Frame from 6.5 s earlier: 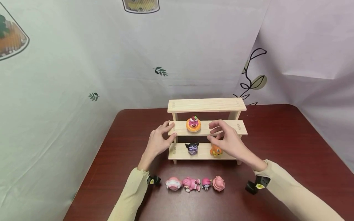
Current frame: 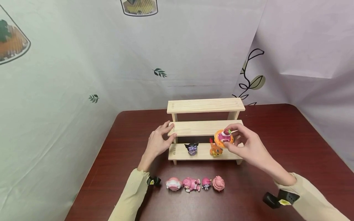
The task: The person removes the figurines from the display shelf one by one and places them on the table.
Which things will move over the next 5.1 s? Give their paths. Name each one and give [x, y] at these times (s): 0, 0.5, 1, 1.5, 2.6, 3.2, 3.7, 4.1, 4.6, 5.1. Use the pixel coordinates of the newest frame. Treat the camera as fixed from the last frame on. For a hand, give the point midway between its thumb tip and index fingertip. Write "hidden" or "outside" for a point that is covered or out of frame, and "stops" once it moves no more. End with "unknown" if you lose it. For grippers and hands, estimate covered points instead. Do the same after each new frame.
pink bear on orange tart figurine: [224, 138] [231, 144] [236, 149] [238, 154] [238, 165] [237, 169] [236, 172] [235, 174] [234, 177] [233, 178]
right hand: [224, 139] [231, 144] [237, 151] [239, 156] [240, 167] [238, 173] [237, 175] [235, 178] [235, 181] [234, 182]

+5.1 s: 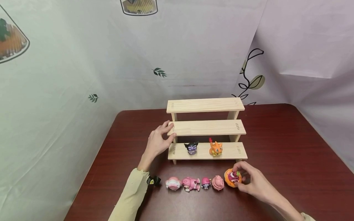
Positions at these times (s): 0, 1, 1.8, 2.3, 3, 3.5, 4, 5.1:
right hand: [234, 181] [234, 183] [231, 182] [233, 171] [227, 154] [220, 150] [217, 150] [216, 151]

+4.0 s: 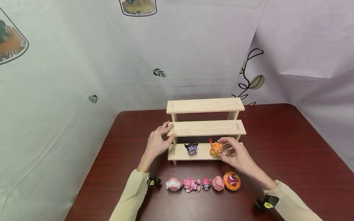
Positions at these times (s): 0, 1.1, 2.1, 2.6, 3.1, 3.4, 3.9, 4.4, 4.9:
orange cat figurine with red-tipped tail: [216, 149] [216, 149] [225, 153] [231, 156] [235, 159] [239, 161] [242, 165] [245, 169] [248, 172]
right hand: [217, 151] [216, 151] [227, 156] [232, 159] [237, 162] [240, 164] [245, 169] [247, 173] [250, 177]

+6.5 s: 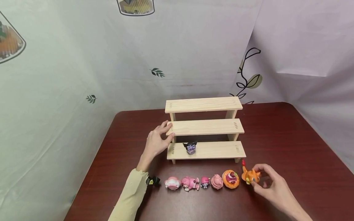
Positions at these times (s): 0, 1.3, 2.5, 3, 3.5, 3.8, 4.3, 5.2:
right hand: [253, 180] [250, 180] [228, 161] [205, 151] [195, 148] [192, 148] [188, 149] [188, 149]

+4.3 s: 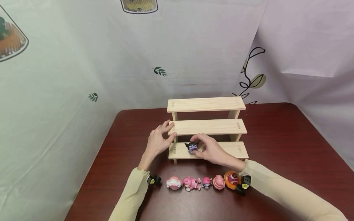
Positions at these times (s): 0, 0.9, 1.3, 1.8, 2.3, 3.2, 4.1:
black and purple Kuromi figurine: [192, 147] [193, 147] [194, 147] [198, 148] [204, 149] [217, 153] [233, 155]
right hand: [190, 149] [190, 149] [192, 149] [196, 150] [202, 151] [216, 154] [231, 157]

